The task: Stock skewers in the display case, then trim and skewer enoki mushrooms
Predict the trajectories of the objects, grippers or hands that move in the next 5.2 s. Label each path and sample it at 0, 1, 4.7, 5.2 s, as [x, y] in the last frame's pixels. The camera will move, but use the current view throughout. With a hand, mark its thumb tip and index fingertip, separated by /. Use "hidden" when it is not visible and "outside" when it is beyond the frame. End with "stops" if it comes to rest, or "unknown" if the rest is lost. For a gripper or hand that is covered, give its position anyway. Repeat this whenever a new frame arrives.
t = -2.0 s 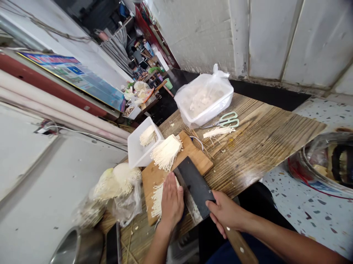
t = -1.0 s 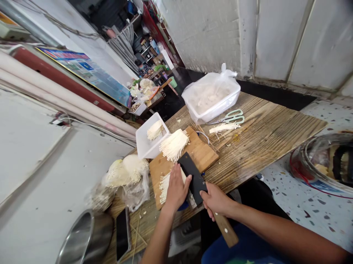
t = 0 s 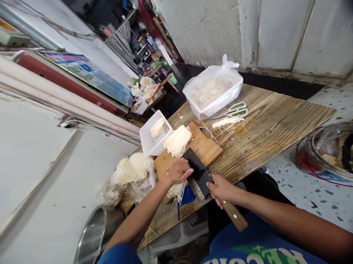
cleaver with wooden handle: [207, 183] [205, 183] [260, 114] [260, 114]
slice of enoki mushrooms: [182, 175] [119, 179] [183, 150] [183, 150]
left hand: [193, 169]/[185, 177] [94, 158]/[114, 171] unknown

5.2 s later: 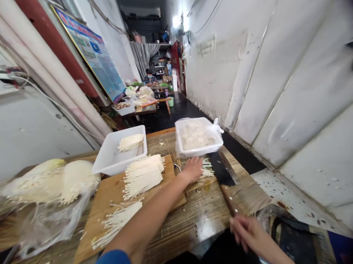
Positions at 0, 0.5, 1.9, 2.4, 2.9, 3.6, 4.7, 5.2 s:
cleaver with wooden handle: [225, 178] [237, 179] [228, 182] stops
narrow enoki mushroom bunch: [206, 171] [204, 178] [193, 193] [193, 193] [193, 193] [188, 187] [198, 201] [184, 195]
green-handled scissors: [206, 164] [206, 164] [206, 164] [206, 164] [206, 164] [206, 164] [206, 164] [202, 185]
left hand: [203, 172]/[203, 162] [200, 178]/[201, 177] [161, 243]/[169, 227] [157, 247]/[167, 231] [195, 210]/[200, 198] [198, 228]/[204, 215] unknown
right hand: [225, 217]/[225, 215] [251, 206]/[246, 195] [181, 169]/[182, 171] unknown

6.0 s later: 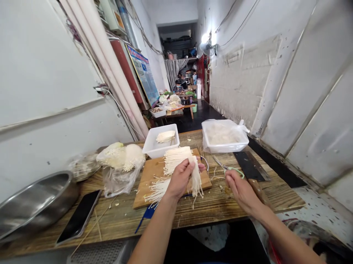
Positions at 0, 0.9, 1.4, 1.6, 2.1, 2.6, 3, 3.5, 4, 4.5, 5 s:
narrow enoki mushroom bunch: [196, 177] [199, 187] [199, 187] [198, 187] [199, 191] [200, 195] [198, 193] [212, 193] [211, 193] [208, 194] [207, 193]
bamboo skewer: [234, 183] [238, 192] [239, 193] [239, 192] [241, 193] [240, 196] [232, 192] [221, 182] [220, 182] [217, 182] [216, 181]
left hand: [197, 162]/[200, 158] [197, 174]/[198, 173] [198, 174]/[200, 174] [200, 175]/[201, 175] [203, 179]/[204, 179] [206, 184]/[208, 184] [205, 182]/[206, 183] [195, 190]/[193, 178] [180, 198]/[177, 180] [180, 193]/[179, 179] [178, 188]/[177, 178]
right hand: [226, 176]/[222, 174] [228, 188]/[215, 180] [229, 189]/[216, 181] [229, 189]/[216, 181] [229, 191]/[216, 183] [226, 193]/[213, 186] [222, 189]/[217, 190] [224, 188]/[220, 188] [223, 188]/[218, 188] [219, 186]/[216, 187] [218, 186]/[216, 189]

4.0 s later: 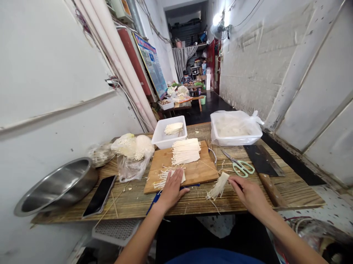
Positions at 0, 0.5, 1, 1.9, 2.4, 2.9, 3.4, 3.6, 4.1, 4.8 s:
wide enoki mushroom bunch: [172, 177] [172, 177] [172, 180] [168, 179] [162, 164] [178, 174] [180, 173] [181, 173] [184, 174] [184, 177]
narrow enoki mushroom bunch: [219, 186] [216, 185] [215, 185] [212, 184] [209, 183] [212, 181] [213, 174] [218, 167] [205, 199] [221, 195]
bamboo skewer: [228, 175] [225, 175] [224, 174] [224, 172] [220, 172] [220, 167] [224, 166] [225, 182] [219, 179] [229, 177]
left hand: [187, 188]/[184, 171] [187, 183]/[186, 170] [185, 179]/[184, 169] [181, 183]/[185, 175] [166, 148]/[174, 150] [181, 156]/[188, 154] [185, 159]/[189, 156] [183, 159]/[188, 158] [181, 163]/[186, 163] [183, 167]/[188, 165]
right hand: [231, 181]/[226, 181] [227, 179]/[224, 180] [227, 179]/[224, 182] [224, 177]/[224, 182] [221, 175]/[218, 178] [222, 171]/[220, 176] [225, 171]/[222, 173] [228, 182]/[221, 179] [219, 182]/[211, 182] [234, 182]/[225, 181]

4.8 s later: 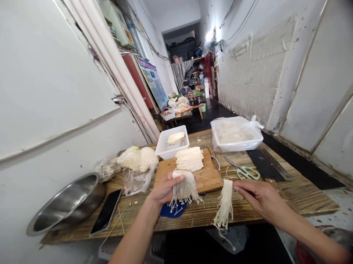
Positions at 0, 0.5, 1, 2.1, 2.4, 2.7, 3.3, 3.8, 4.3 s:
wide enoki mushroom bunch: [185, 186] [184, 186] [185, 187] [190, 188] [191, 187] [192, 187] [194, 186] stops
narrow enoki mushroom bunch: [225, 203] [227, 204] [228, 207] [231, 209] [229, 208] [228, 207] [225, 204] stops
left hand: [185, 177]/[190, 174] [186, 178]/[192, 176] [186, 179]/[192, 177] [195, 181]/[200, 180] [196, 180]/[200, 180] [197, 179]/[201, 179] [199, 178]/[203, 178] [196, 174]/[201, 170] [199, 176]/[203, 173]

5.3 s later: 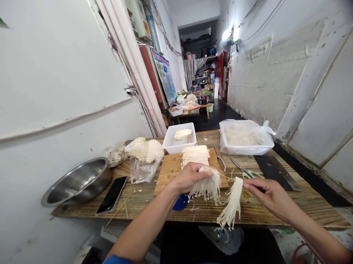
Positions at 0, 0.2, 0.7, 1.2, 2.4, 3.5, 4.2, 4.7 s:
wide enoki mushroom bunch: [208, 183] [208, 182] [215, 179] [221, 198] [212, 190] [201, 177] [194, 178] [193, 160]
narrow enoki mushroom bunch: [233, 202] [232, 200] [230, 198] [241, 199] [231, 203] [219, 187] [208, 184] [209, 168]
bamboo skewer: [239, 180] [238, 180] [238, 179] [246, 196] [240, 187] [230, 175] [221, 173] [223, 165]
left hand: [214, 174]/[217, 172] [216, 175]/[217, 173] [220, 177]/[222, 167] [218, 199]/[229, 194] [218, 181]/[223, 181] [209, 165]/[212, 155] [217, 174]/[213, 177] [194, 145]/[195, 136]
right hand: [243, 185]/[237, 183] [242, 185]/[235, 183] [243, 184]/[237, 182] [253, 199]/[242, 196] [244, 191]/[236, 191] [233, 179]/[228, 181] [224, 177]/[224, 183] [224, 170]/[226, 176]

